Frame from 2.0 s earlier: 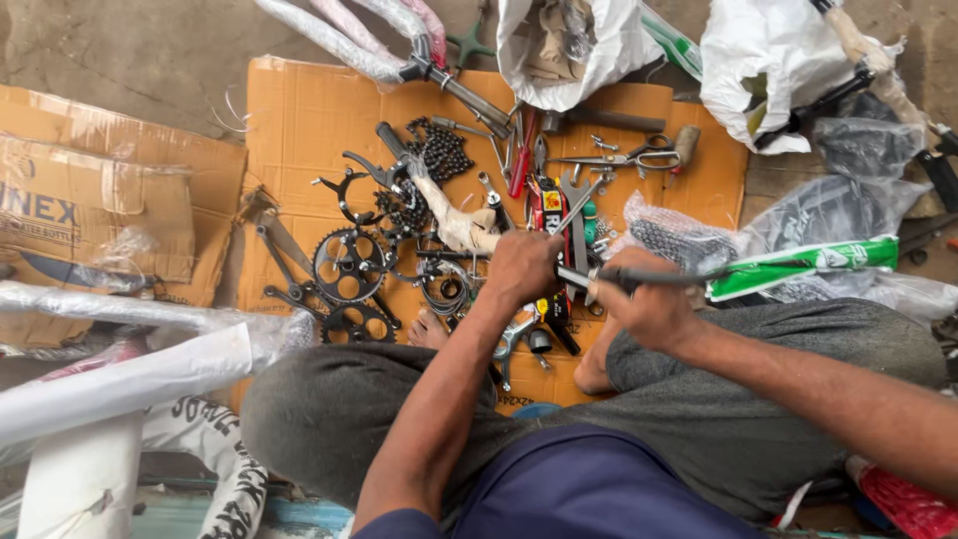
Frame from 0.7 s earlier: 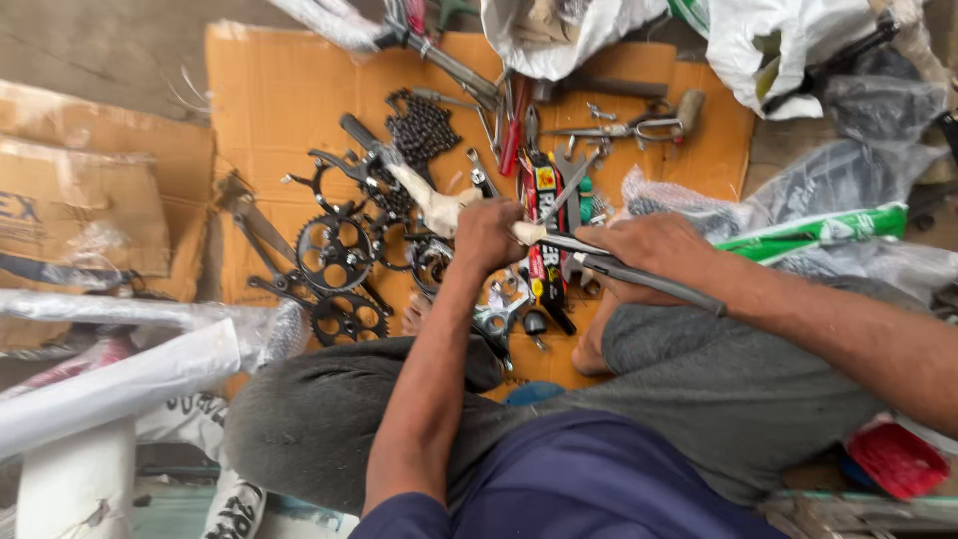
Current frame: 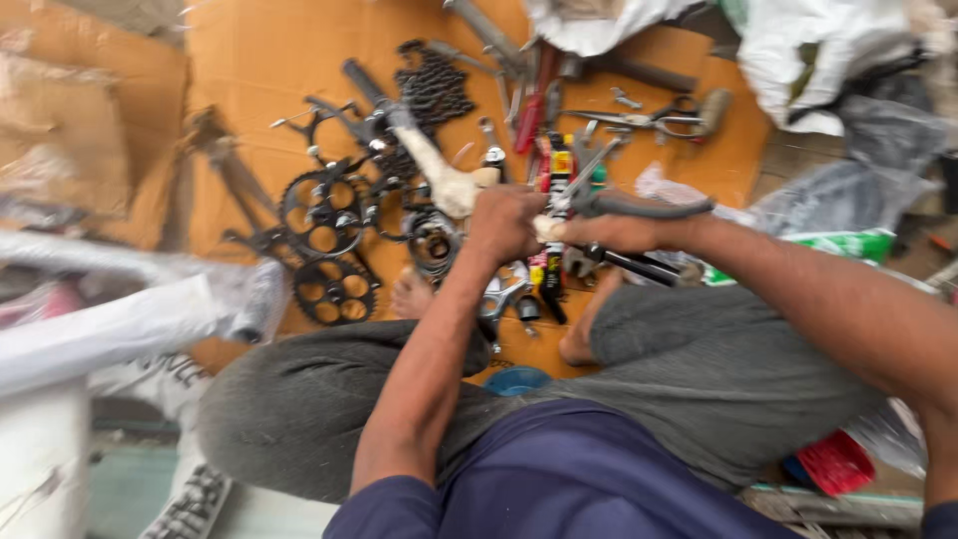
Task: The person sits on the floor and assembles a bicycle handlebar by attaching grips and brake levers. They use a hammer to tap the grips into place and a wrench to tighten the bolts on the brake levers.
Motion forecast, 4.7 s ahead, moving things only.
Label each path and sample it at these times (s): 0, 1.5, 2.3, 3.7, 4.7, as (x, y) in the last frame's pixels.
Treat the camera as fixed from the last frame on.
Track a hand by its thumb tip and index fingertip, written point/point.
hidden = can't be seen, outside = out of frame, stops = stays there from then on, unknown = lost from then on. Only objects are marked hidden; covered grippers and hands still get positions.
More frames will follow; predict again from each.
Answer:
paper-wrapped bicycle handlebar: (476, 199) (499, 189) (481, 181) (475, 196) (461, 193)
black brake lever: (626, 208) (588, 241) (572, 242) (552, 249) (543, 255)
black rubber grip: hidden hidden hidden (760, 285) (681, 121)
left hand: (549, 233)/(538, 224) (556, 205)/(553, 186) (539, 199)/(532, 184) (527, 219)/(527, 196) (511, 221)/(519, 200)
right hand: (559, 253)/(582, 263) (524, 346)/(520, 332) (450, 210)/(432, 177) (757, 316)/(762, 268) (651, 167)/(655, 161)

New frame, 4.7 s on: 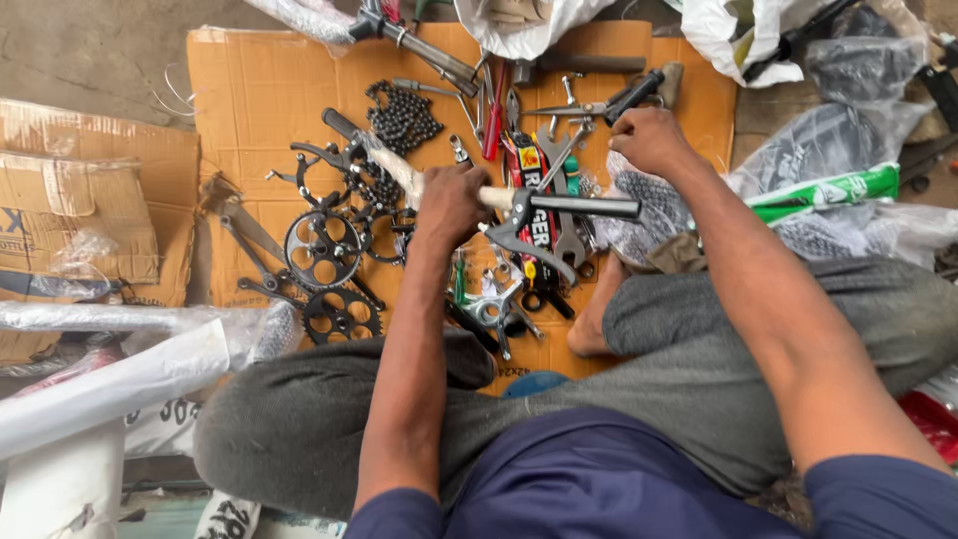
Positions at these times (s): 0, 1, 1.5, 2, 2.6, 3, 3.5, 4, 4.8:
paper-wrapped bicycle handlebar: (434, 190) (450, 194) (445, 201) (448, 197) (443, 199) (443, 197) (448, 206) (440, 211) (440, 188)
black brake lever: (519, 235) (535, 245) (530, 250) (532, 256) (534, 261) (522, 269) (523, 287) (515, 261) (531, 226)
black rubber grip: (633, 96) (677, 188) (686, 222) (681, 225) (669, 224) (659, 246) (614, 264) (622, 235) (646, 187)
large flat steel wrench: (561, 198) (561, 198) (561, 198) (561, 198) (561, 198) (561, 198) (561, 198) (561, 198) (601, 250)
left hand: (484, 209)/(487, 188) (552, 167)/(533, 198) (549, 171)/(532, 199) (547, 183)/(532, 206) (544, 182)/(533, 202) (538, 193)/(529, 204) (540, 216)/(528, 231) (485, 178)/(484, 198) (494, 199)/(480, 176)
right hand: (615, 144)/(619, 137) (680, 206)/(668, 166) (678, 258)/(663, 215) (683, 254)/(660, 209) (657, 234)/(639, 216) (661, 272)/(650, 225) (613, 278)/(600, 233) (610, 178)/(613, 178) (592, 241)/(594, 233)

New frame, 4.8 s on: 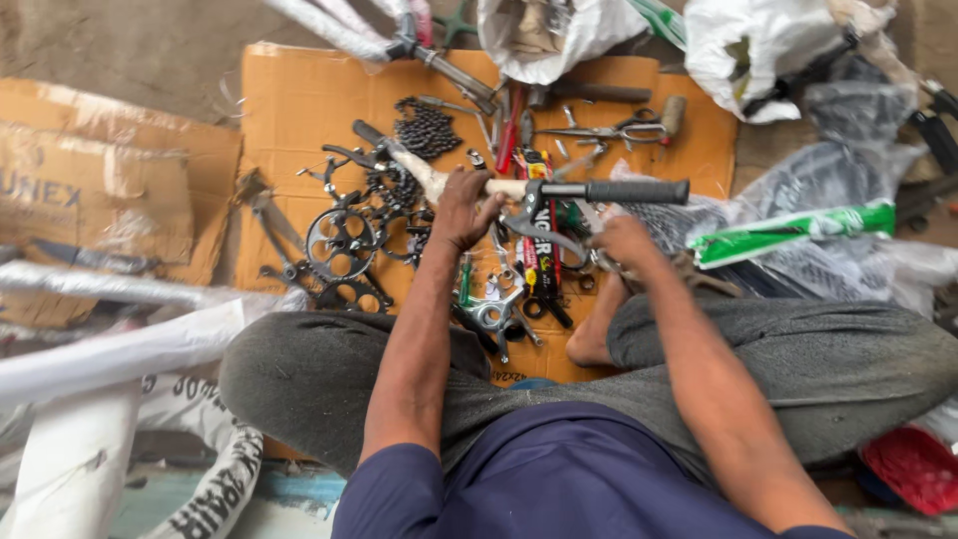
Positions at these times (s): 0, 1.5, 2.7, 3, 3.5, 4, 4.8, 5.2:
paper-wrapped bicycle handlebar: (454, 186) (449, 187) (425, 179) (424, 169) (427, 177) (437, 180) (424, 188) (413, 173)
black brake lever: (533, 225) (531, 228) (504, 210) (503, 199) (502, 204) (509, 205) (504, 210) (477, 197)
black rubber grip: (638, 192) (645, 179) (590, 147) (595, 139) (580, 147) (596, 165) (585, 172) (572, 125)
large flat steel wrench: (602, 258) outside (949, 230) (947, 217) (944, 197) hidden hidden (608, 215)
left hand: (500, 196)/(490, 179) (508, 189)/(491, 191) (476, 180)/(466, 172) (474, 187)/(467, 168) (470, 178)/(463, 166) (477, 193)/(470, 181) (475, 189)/(467, 185) (479, 172)/(465, 161)
right hand: (595, 252)/(598, 245) (867, 242)/(854, 216) (762, 221)/(764, 194) (826, 194)/(825, 178) (790, 205)/(770, 202) (661, 218)/(659, 219) (661, 234)/(661, 242) (593, 229)/(601, 239)

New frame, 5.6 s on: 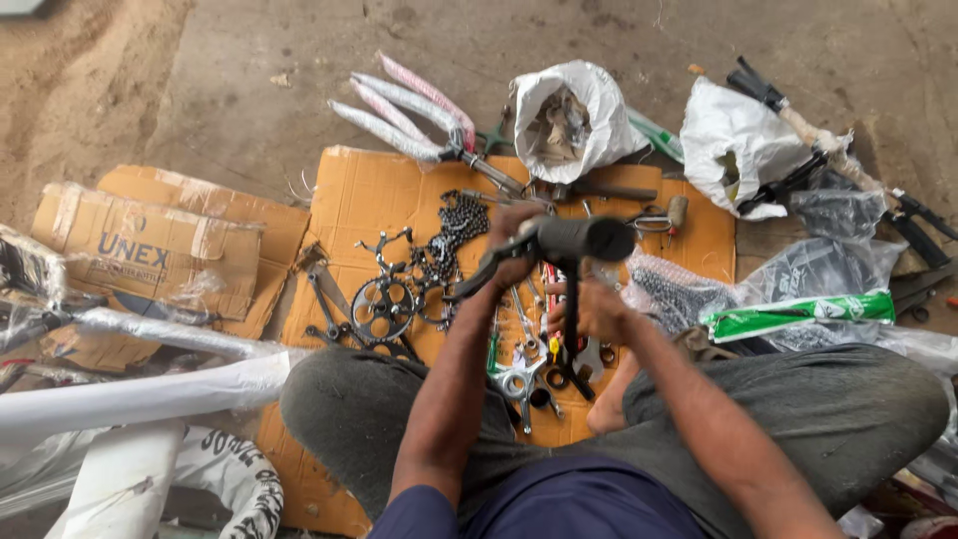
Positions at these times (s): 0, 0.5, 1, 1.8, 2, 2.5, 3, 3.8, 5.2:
paper-wrapped bicycle handlebar: (524, 240) (584, 229) (594, 233) (561, 225) (555, 221) (563, 209) (534, 213) (527, 198) (533, 205)
black brake lever: (482, 274) (465, 207) (465, 194) (426, 190) (429, 188) (459, 178) (452, 187) (447, 171) (453, 177)
black rubber grip: (581, 238) (439, 218) (431, 240) (400, 240) (399, 236) (421, 224) (415, 228) (409, 212) (422, 214)
green-handled screwdriver: (493, 347) (493, 347) (493, 347) (493, 347) (493, 347) (493, 347) (493, 347) hidden (504, 220)
left hand: (562, 235)/(551, 228) (522, 213)/(526, 204) (507, 217)/(517, 212) (473, 215)/(481, 210) (469, 208)/(475, 208) (480, 204)/(480, 200) (452, 212)/(467, 201) (433, 188)/(448, 183) (419, 189)/(428, 199)
right hand: (571, 277)/(546, 294) (579, 245)/(576, 247) (586, 263)/(584, 254) (554, 259)/(555, 250) (545, 256)/(544, 244) (541, 236)/(542, 237) (516, 316)/(522, 318) (497, 334)/(497, 323) (503, 236)/(507, 223)

